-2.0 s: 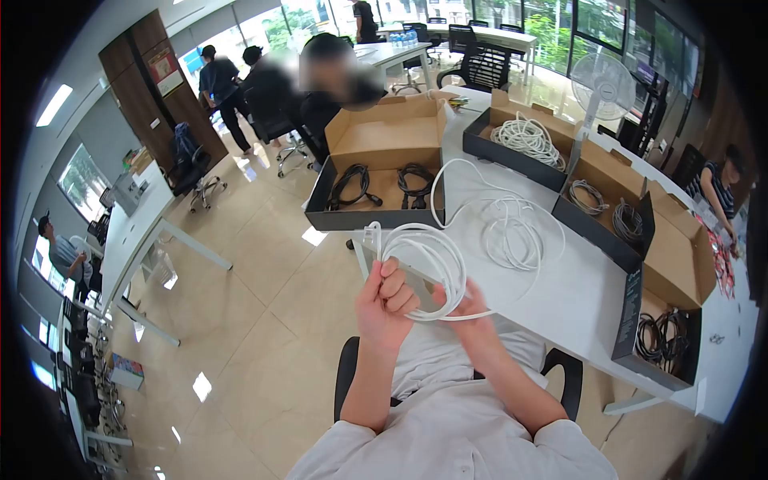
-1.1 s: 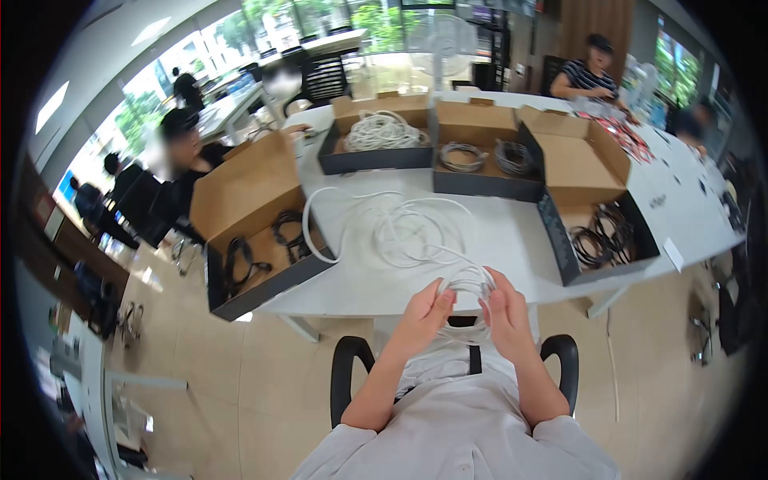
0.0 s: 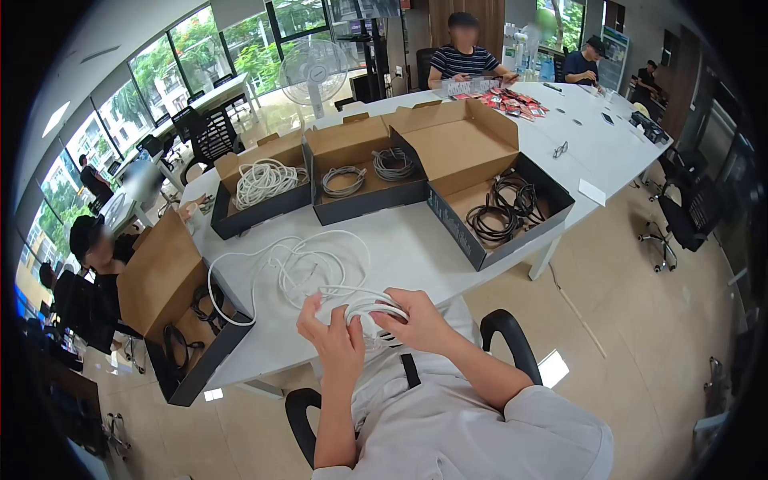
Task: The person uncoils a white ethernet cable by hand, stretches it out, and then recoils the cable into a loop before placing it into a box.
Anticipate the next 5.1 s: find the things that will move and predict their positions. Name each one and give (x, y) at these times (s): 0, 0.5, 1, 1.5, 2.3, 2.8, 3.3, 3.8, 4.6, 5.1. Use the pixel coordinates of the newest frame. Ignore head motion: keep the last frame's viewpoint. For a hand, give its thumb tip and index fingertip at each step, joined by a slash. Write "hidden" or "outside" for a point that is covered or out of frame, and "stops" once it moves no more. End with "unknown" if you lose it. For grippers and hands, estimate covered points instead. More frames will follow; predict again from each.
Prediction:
thick white ethernet cable: (366, 314) (375, 321) (377, 305) (340, 288) (364, 318) (350, 334) (345, 340) (364, 324) (342, 302) (261, 305)
left hand: (348, 316)/(341, 309) (361, 318)/(358, 315) (344, 313)/(361, 311) (300, 295)/(312, 300) (345, 312)/(334, 306) (330, 332)/(317, 326) (331, 338)/(321, 334) (346, 322)/(328, 317) (312, 292)/(332, 295) (247, 308)/(245, 310)
right hand: (373, 316)/(381, 315) (378, 317)/(377, 312) (399, 294)/(405, 279) (407, 275)/(387, 270) (373, 309)/(379, 312) (360, 328)/(365, 322) (361, 337)/(366, 323) (384, 323)/(384, 309) (498, 114)/(487, 115) (349, 369)/(328, 312)

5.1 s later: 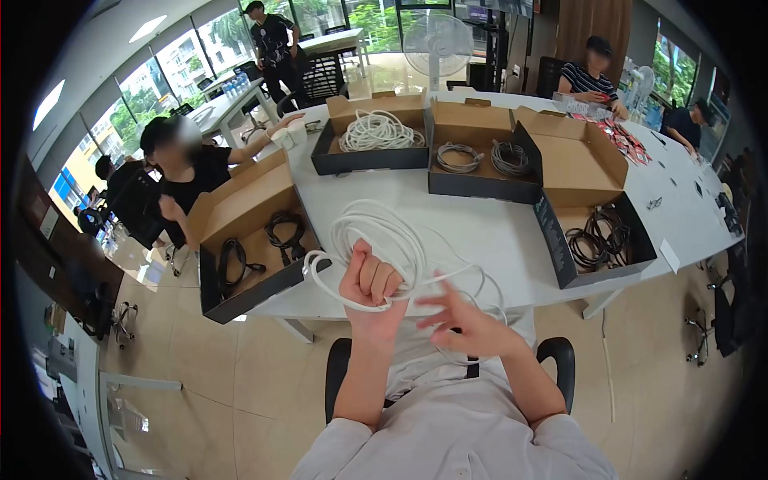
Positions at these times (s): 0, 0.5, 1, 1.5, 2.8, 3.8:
thick white ethernet cable: (376, 250) (350, 258) (341, 261) (423, 279) (449, 293) (466, 306)
left hand: (356, 248)/(359, 249) (326, 268)/(338, 259) (319, 271)/(325, 269) (391, 289)/(403, 303) (416, 302)/(429, 302) (442, 336)/(455, 317)
right hand: (437, 341)/(434, 279) (506, 248)/(493, 231) (531, 248)/(516, 265) (527, 259)/(510, 217) (472, 296)/(486, 253) (476, 301)/(481, 289)

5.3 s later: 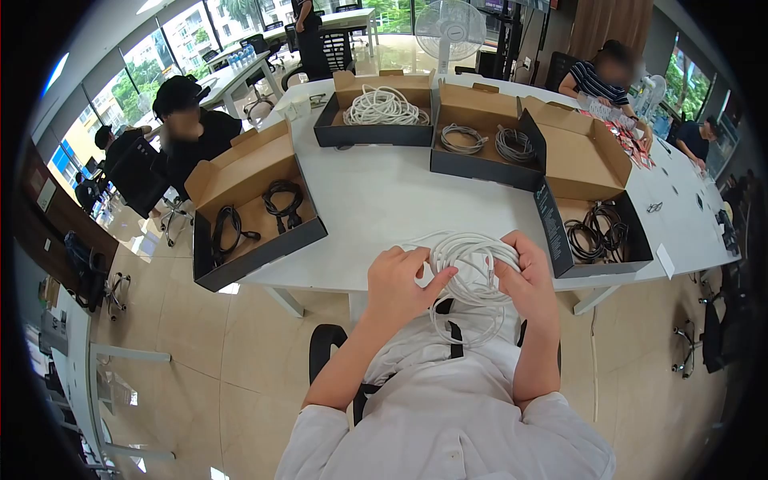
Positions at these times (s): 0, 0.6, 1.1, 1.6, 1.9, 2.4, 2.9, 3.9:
thick white ethernet cable: (472, 268) (462, 270) (481, 294) (496, 308) (499, 307) (499, 294) (490, 288) (479, 265)
left hand: (448, 271)/(424, 268) (436, 272)/(415, 287) (445, 288)/(438, 285) (484, 287)/(476, 293) (492, 284)/(494, 279) (493, 272)/(492, 264) (471, 278)/(476, 265) (454, 269)/(452, 264)
right hand: (492, 260)/(494, 258) (478, 274)/(485, 261) (464, 309)/(478, 293) (482, 330)/(489, 319) (480, 332)/(487, 319) (480, 314)/(485, 300) (501, 293)/(514, 276) (502, 265)/(502, 251)

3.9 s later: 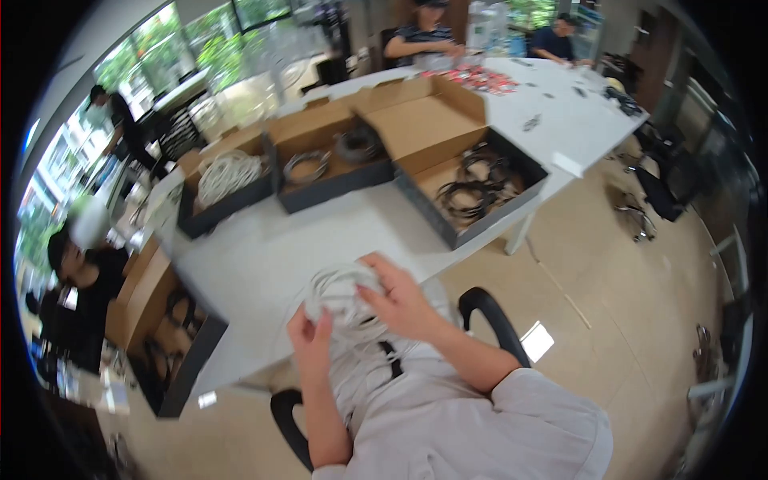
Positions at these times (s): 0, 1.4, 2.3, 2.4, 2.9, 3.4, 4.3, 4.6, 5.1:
thick white ethernet cable: (343, 298) (339, 291) (336, 294) (332, 294) (318, 291) (229, 189) (204, 201) (189, 201) (212, 189)
white ethernet cable: (325, 277) (325, 277) (325, 277) (325, 277) (325, 277) (341, 293) (323, 286) (324, 285) (319, 290)
left hand: (325, 312)/(324, 306) (321, 302)/(320, 303) (307, 302)/(313, 299) (299, 300)/(309, 298) (275, 305)/(295, 304) (335, 307)/(311, 278) (322, 306)/(311, 282) stops
right hand: (361, 288)/(354, 275) (344, 285)/(343, 260) (342, 285)/(340, 264) (342, 292)/(336, 268) (338, 286)/(331, 282) (240, 180)/(235, 183) (196, 204)/(205, 198) (171, 198)/(180, 187) (203, 205)/(202, 176)

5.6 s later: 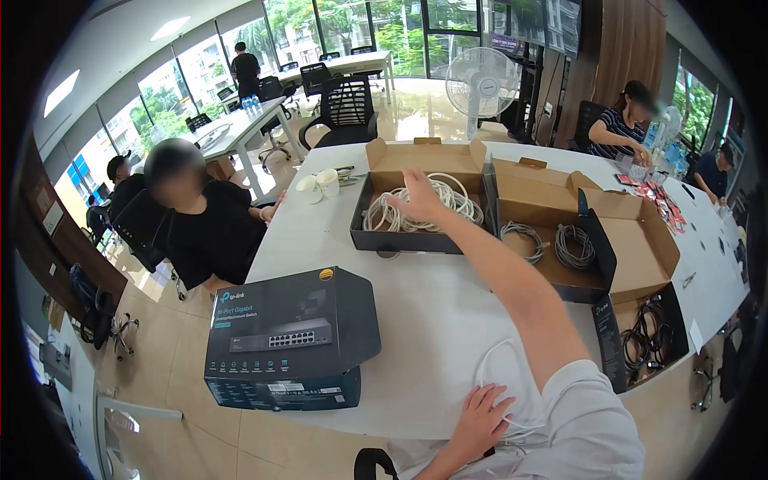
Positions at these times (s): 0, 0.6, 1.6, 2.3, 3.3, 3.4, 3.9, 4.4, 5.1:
white ethernet cable: (504, 390) (546, 470) (609, 463) (659, 470) (614, 477) (610, 476) (595, 454) (553, 464) outside
left hand: (506, 416)/(512, 399) (490, 418)/(509, 407) outside outside/(612, 476) (592, 422)/(603, 393) (589, 423)/(601, 393) (602, 437)/(600, 436) (573, 436)/(581, 429) (542, 479)/(547, 473)
right hand: (389, 197)/(403, 167) (509, 392)/(499, 345) unknown

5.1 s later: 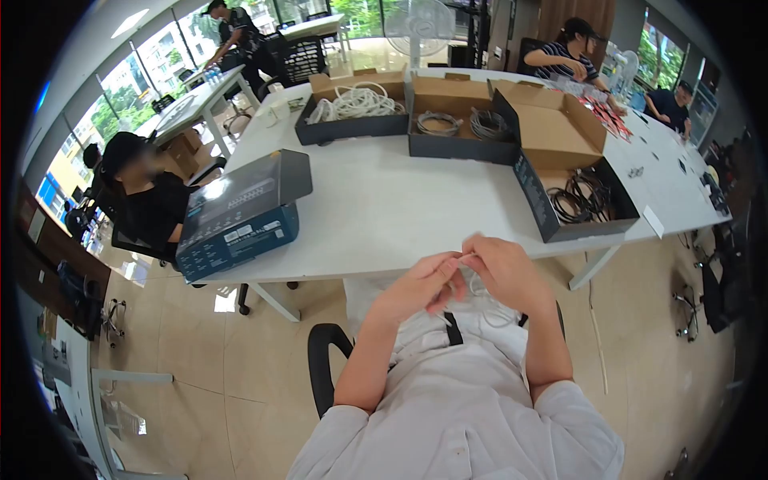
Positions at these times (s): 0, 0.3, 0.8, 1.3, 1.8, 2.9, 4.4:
white ethernet cable: (480, 294) (464, 249) (397, 203) (440, 212) (417, 210) (376, 210) (487, 283)
left hand: (458, 261)/(471, 271) (411, 231)/(419, 251) (344, 213)/(358, 225) (368, 209)/(379, 227) (350, 211)/(361, 229) (323, 221)/(341, 233) (516, 316)/(500, 307)
right hand: (468, 263)/(469, 253) (494, 238)/(492, 225) (455, 271)/(452, 264) (503, 246)/(497, 235) (489, 251)/(485, 233) (455, 277)/(452, 269) (511, 322)/(507, 328)

